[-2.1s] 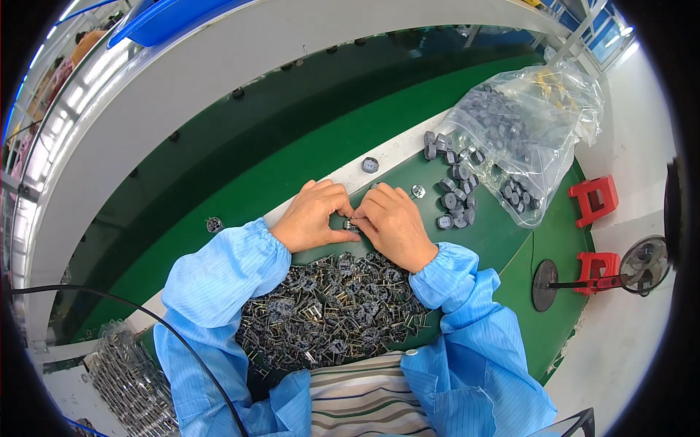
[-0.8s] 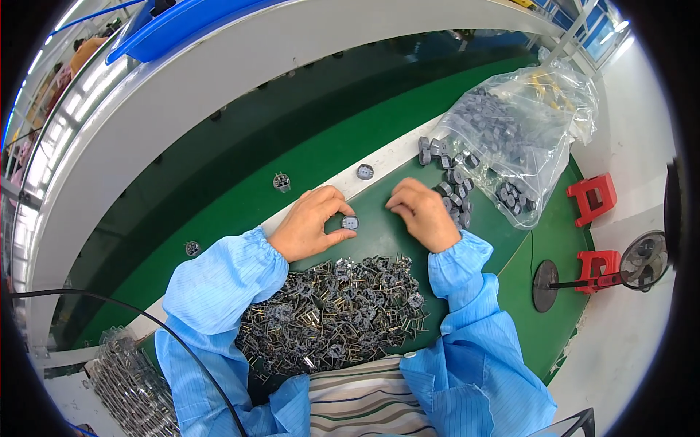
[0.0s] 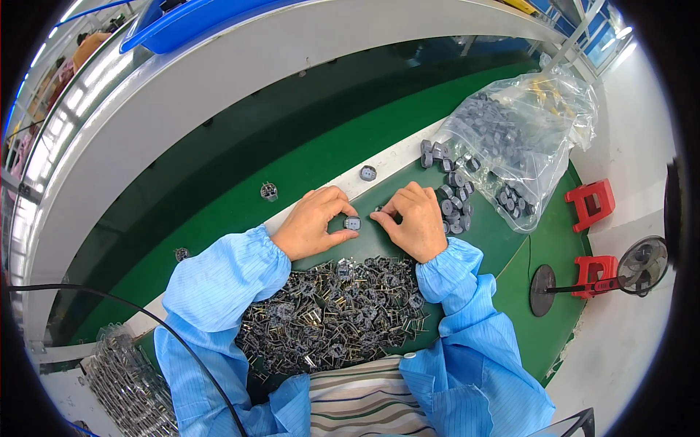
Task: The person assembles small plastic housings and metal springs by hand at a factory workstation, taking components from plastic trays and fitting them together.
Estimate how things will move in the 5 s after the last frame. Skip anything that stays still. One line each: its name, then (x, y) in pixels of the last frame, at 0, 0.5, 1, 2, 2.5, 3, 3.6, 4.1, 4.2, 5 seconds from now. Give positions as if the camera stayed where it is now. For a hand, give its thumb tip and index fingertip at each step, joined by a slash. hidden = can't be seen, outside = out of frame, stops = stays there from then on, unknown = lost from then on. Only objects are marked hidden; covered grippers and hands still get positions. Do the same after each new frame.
grey plastic housing: (352, 223) (354, 222) (350, 225) (227, 218) stops
grey plastic housing: hidden hidden hidden (392, 175) (345, 215) (349, 219) (339, 220) (341, 218) (344, 219) (351, 227)
grey plastic housing: hidden hidden hidden (402, 188) (357, 225) (364, 226) (394, 206) hidden hidden hidden
metal pin insert: (378, 210) (386, 221) (354, 223) hidden hidden hidden hidden hidden hidden hidden
metal pin insert: hidden hidden hidden hidden hidden hidden (354, 259) (363, 233) (358, 236) (360, 230)
left hand: (353, 237)/(352, 218) (354, 237)/(353, 218) (355, 238)/(351, 217) (353, 227)/(353, 193) (352, 234)/(357, 208) (350, 225)/(350, 213) (348, 231)/(355, 213) (348, 234)/(348, 212) (349, 234)/(352, 212) (353, 241)/(348, 221)
right hand: (380, 216)/(390, 214) (387, 228)/(385, 219) (357, 220)/(364, 214) (402, 194)/(403, 181) (364, 222)/(366, 216) (369, 221)/(368, 215) (357, 262)/(362, 255) (369, 228)/(372, 223) (367, 231)/(371, 226) (368, 224)/(372, 220)

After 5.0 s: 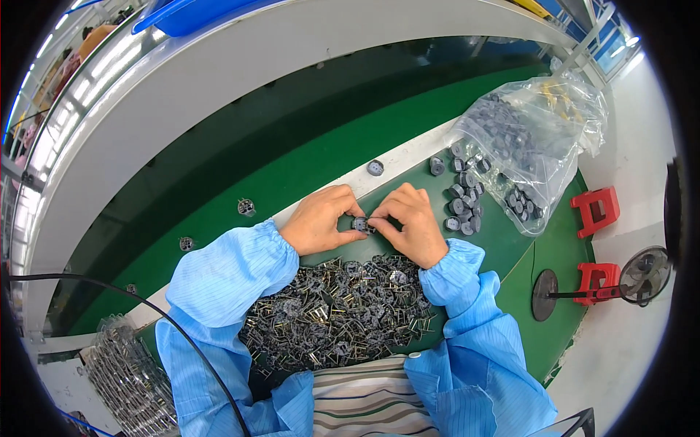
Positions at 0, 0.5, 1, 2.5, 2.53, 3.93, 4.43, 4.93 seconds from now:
grey plastic housing: (246, 206) (246, 206) (246, 206) (246, 206) (246, 206) (178, 252) (172, 258) (232, 242)
grey plastic housing: (360, 224) (358, 225) (360, 212) (244, 210) stops
grey plastic housing: hidden hidden (411, 204) hidden hidden (394, 213) (393, 212) (393, 207)
grey plastic housing: (375, 167) (375, 167) (375, 167) (354, 211) stops
left hand: (362, 239)/(357, 219) (362, 239)/(354, 219) (363, 230)/(356, 212) (369, 224)/(368, 190) (369, 227)/(369, 193) (186, 261)/(181, 257) (181, 262)/(174, 259) (248, 255)/(231, 255)
right hand: (377, 222)/(381, 218) (367, 222)/(371, 215) (390, 204)/(393, 193) (379, 226)/(367, 205) (381, 230)/(369, 208) (390, 217)/(388, 208) (390, 217)/(388, 207) (381, 216)/(385, 199)

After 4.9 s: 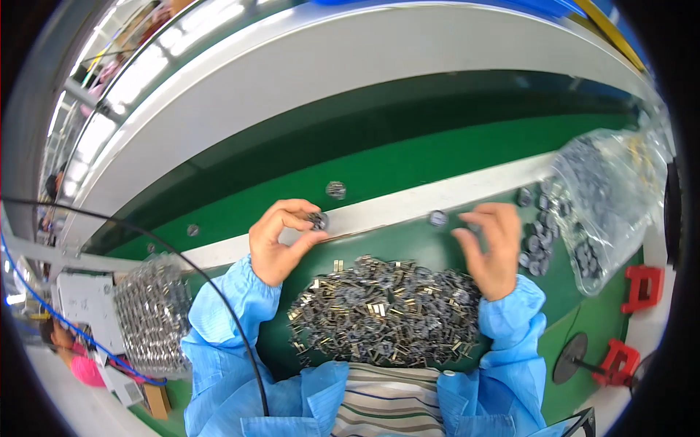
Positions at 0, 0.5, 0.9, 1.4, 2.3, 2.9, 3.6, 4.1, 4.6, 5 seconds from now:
grey plastic housing: (318, 221) (446, 250) (446, 267) (449, 270) (366, 182) (302, 194) stops
grey plastic housing: (474, 227) (474, 227) (474, 227) (474, 227) (483, 221) (489, 217) (498, 211) stops
grey plastic housing: (437, 219) (437, 219) (437, 219) (437, 219) (437, 219) (437, 219) (437, 219) (437, 219) (435, 237) (437, 238)
metal pin insert: hidden hidden hidden hidden hidden hidden (441, 262) (454, 229) (445, 237) (433, 239)
left hand: (323, 233)/(306, 228) (419, 254)/(423, 235) (414, 270)/(417, 265) (413, 273)/(423, 256) (356, 183)/(360, 174) (391, 202)/(418, 196) (431, 250)/(444, 214) (428, 253)/(436, 221) (427, 253)/(430, 228) (429, 252)/(426, 229)
right hand: (461, 231)/(470, 216) (438, 257)/(446, 240) (441, 285)/(443, 259) (430, 281)/(438, 266) (466, 229)/(467, 219) (479, 226)/(486, 210) (449, 267)/(450, 262) (462, 239)/(469, 232) (453, 232)/(459, 228) (438, 234)/(446, 231)

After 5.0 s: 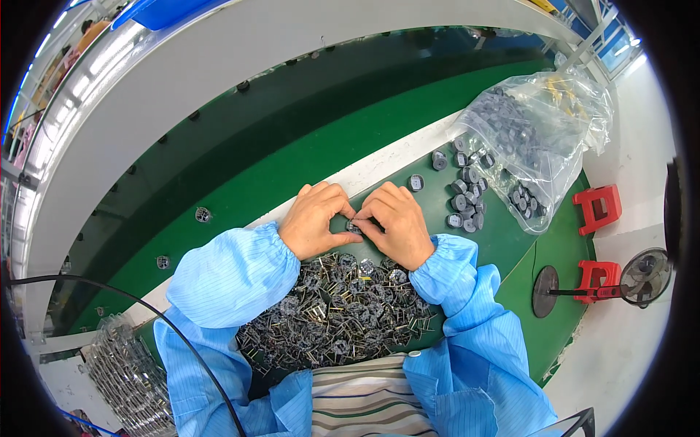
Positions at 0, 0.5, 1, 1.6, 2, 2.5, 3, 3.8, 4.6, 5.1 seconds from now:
grey plastic housing: (416, 182) (416, 183) (330, 227) (347, 226) (352, 225) (353, 218) (355, 221) (333, 188) (289, 177) (289, 177)
grey plastic housing: (353, 226) (328, 182) (292, 173) stops
metal pin insert: hidden hidden hidden (393, 258) (382, 227) (386, 207) (354, 220) hidden hidden hidden
left hand: (357, 241)/(347, 219) (332, 196)/(322, 180) (353, 241)/(362, 209) (349, 245)/(358, 216) (354, 242)/(350, 218) (355, 236)/(351, 211) (355, 234)/(351, 209) (334, 198)/(328, 180) (355, 228)/(356, 203) (351, 223)/(349, 200)
right hand: (360, 221)/(366, 216) (414, 186)/(419, 167) (398, 267)/(394, 255) (403, 259)/(393, 249) (388, 220)/(384, 210) (390, 204)/(388, 193) (359, 219)/(366, 214) (418, 171)/(420, 152) (370, 226)/(365, 209) (399, 207)/(397, 195)

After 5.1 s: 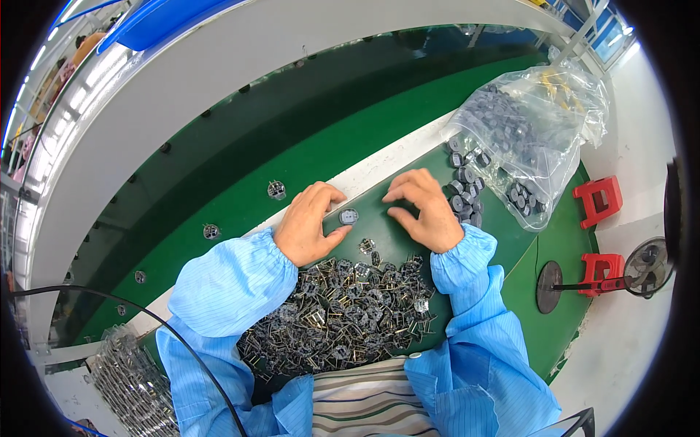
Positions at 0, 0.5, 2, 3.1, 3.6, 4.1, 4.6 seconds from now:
grey plastic housing: (349, 216) (353, 214) (348, 228) (349, 228) (297, 174) (282, 182) (282, 182)
grey plastic housing: hidden hidden hidden hidden (395, 199) (366, 214) (350, 225)
metal pin insert: (366, 246) (362, 250) (355, 228) (350, 228) hidden hidden hidden
metal pin insert: hidden hidden hidden hidden (377, 239) (380, 241) (361, 226)
left hand: (347, 228)/(344, 205) (347, 230)/(350, 216) (351, 242)/(347, 217) (352, 242)/(344, 221) (300, 186)/(292, 168) (358, 247)/(370, 208) (356, 239)/(350, 209)
right hand: (395, 210)/(392, 198) (370, 252)/(365, 246) (361, 225)/(363, 220) (357, 224)/(366, 220) (397, 211)/(397, 192) (382, 240)/(384, 231) (364, 220)/(370, 217)

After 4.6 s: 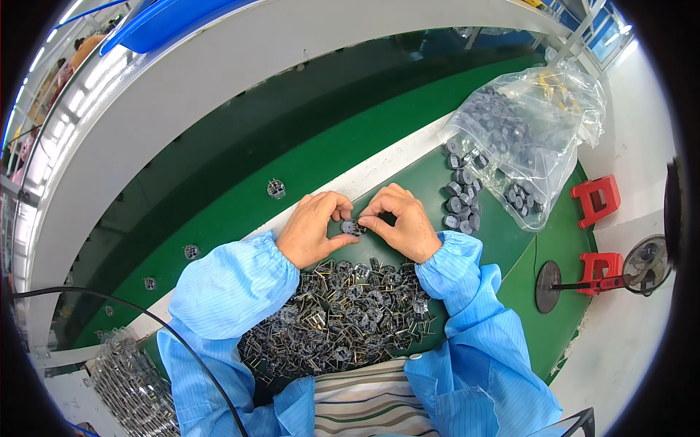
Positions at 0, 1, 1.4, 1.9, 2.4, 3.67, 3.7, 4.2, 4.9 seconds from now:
grey plastic housing: (349, 227) (380, 225) (334, 176) (298, 157) stops
grey plastic housing: hidden hidden (414, 159) (354, 206) (365, 215) (382, 211) (382, 211) (382, 211) (368, 216)
grey plastic housing: hidden hidden hidden (380, 209) (383, 214) (425, 180) stops
metal pin insert: hidden hidden hidden hidden hidden hidden hidden (390, 207) (379, 217)
left hand: (355, 241)/(348, 212) (373, 236)/(371, 203) (336, 188)/(328, 161) (356, 221)/(363, 196) (368, 225)/(367, 210) (359, 206)/(377, 185) (369, 222)/(391, 202) (366, 230)/(377, 204) (368, 231)/(364, 207)
right hand: (363, 222)/(368, 220) (423, 177)/(436, 150) (411, 184)/(410, 171) (374, 217)/(372, 205) (385, 223)/(377, 211) (372, 270)/(371, 260) (373, 269)/(372, 259) (398, 201)/(399, 196) (384, 210)/(391, 207)

